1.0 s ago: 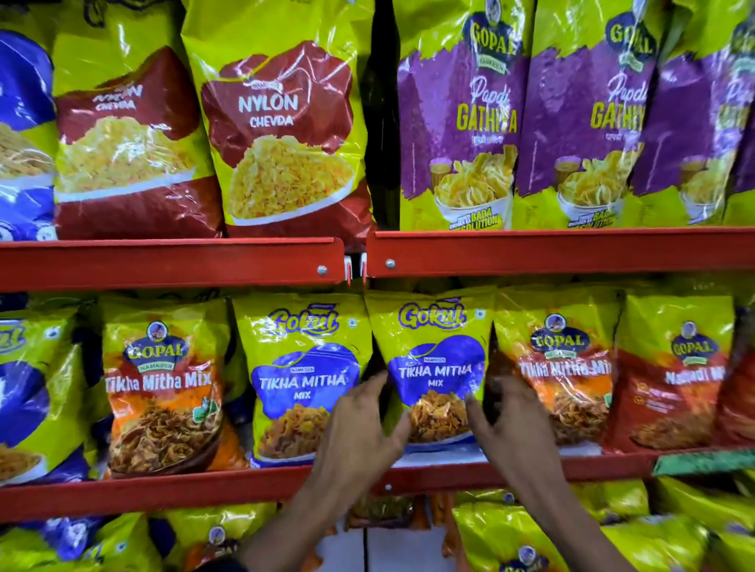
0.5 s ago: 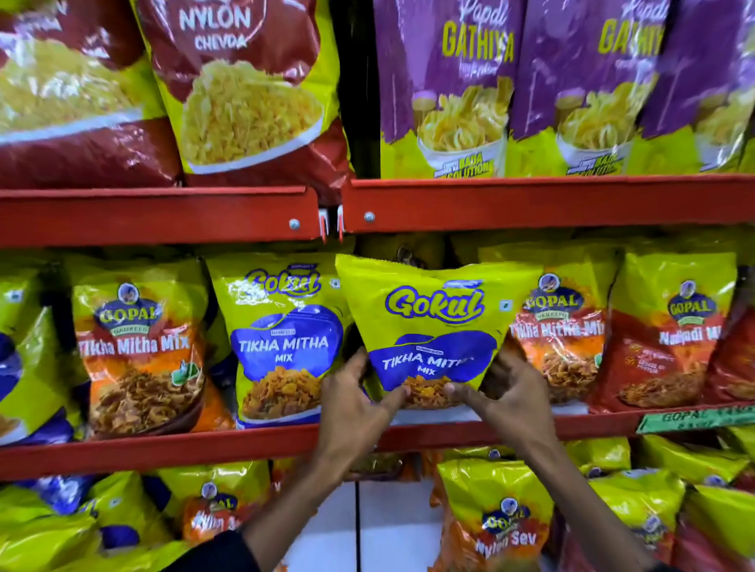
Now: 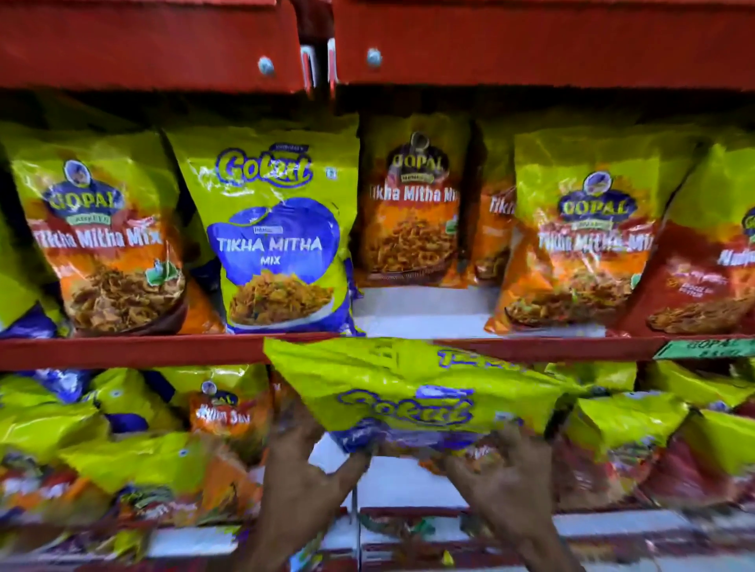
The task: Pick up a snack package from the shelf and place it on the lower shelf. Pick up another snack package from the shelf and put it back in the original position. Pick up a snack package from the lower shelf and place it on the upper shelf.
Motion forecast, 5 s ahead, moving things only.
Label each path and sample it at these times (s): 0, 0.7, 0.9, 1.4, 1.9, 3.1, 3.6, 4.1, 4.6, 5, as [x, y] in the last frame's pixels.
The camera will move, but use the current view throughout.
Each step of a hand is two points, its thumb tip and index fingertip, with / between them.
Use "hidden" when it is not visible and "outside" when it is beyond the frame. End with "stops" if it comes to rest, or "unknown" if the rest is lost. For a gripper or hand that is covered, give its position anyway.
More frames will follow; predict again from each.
green and blue Gokul Tikha Mitha Mix packet: [410, 407] [366, 425] [363, 423] [366, 408] [366, 408] [366, 408] [366, 408] [366, 408] [366, 408] [364, 423]
green and orange Gopal Tikha Mitha Mix packet: [104, 236] [104, 236] [104, 236] [104, 236] [113, 241] [387, 276] [428, 239] stops
left hand: [375, 461]/[367, 433] [356, 440]/[352, 426] [348, 439]/[341, 394] [197, 313]/[159, 248] [90, 275]/[80, 270] [363, 323]/[350, 310] [421, 263]/[410, 251] [384, 254]/[371, 229] [341, 421]/[352, 405] [357, 413]/[337, 420]
right hand: [421, 457]/[451, 453] [381, 436]/[379, 427] [394, 424]/[390, 404] [247, 295]/[240, 227] [119, 281]/[143, 266] [416, 330]/[443, 269] [447, 265]/[465, 235] [469, 253]/[492, 226] [413, 404]/[392, 389] [392, 416]/[396, 412]

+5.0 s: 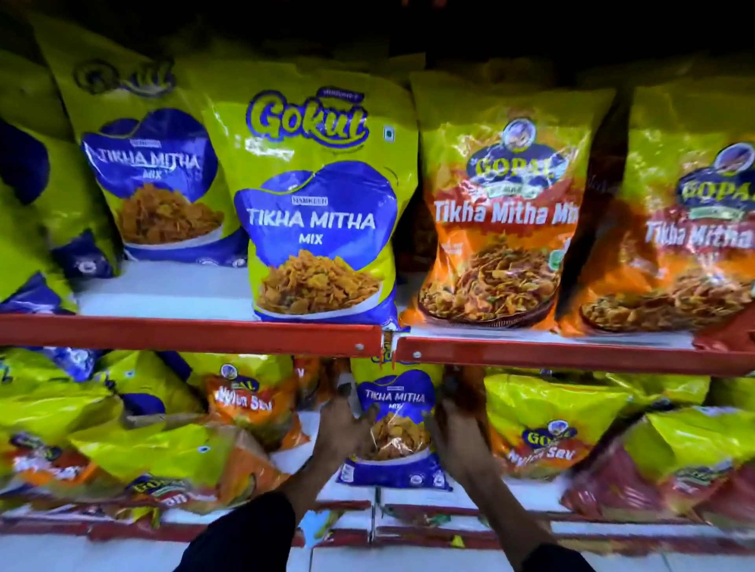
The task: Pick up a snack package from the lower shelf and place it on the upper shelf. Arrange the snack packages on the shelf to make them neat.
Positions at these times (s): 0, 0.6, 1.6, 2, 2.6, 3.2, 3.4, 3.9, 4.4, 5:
green and blue Gokul Tikha Mitha Mix packet: [395, 419] [395, 423] [289, 318] [90, 231] [129, 205] [123, 209] [129, 208] [129, 222] [122, 219] [108, 208]
green and blue Gokul Tikha Mitha Mix packet: [314, 200] [314, 200] [314, 200] [314, 200] [314, 200] [314, 200] [314, 200] [314, 200] [314, 200] [301, 216]
left hand: [387, 406]/[364, 412] [372, 441]/[368, 413] [229, 335]/[221, 294] [8, 224]/outside [65, 178]/[58, 169] [93, 252]/[44, 182] [103, 242]/[60, 170] [27, 101]/[59, 103] [10, 111]/[22, 67] [241, 157]/[249, 138]
right hand: [425, 412]/[428, 407] [427, 440]/[431, 412] [371, 336]/[386, 274] [102, 218]/[170, 179] [150, 181]/[187, 151] [122, 257]/[105, 182] [124, 237]/[110, 159] [142, 78]/[142, 84] [132, 95]/[144, 66] [392, 157]/[391, 164]

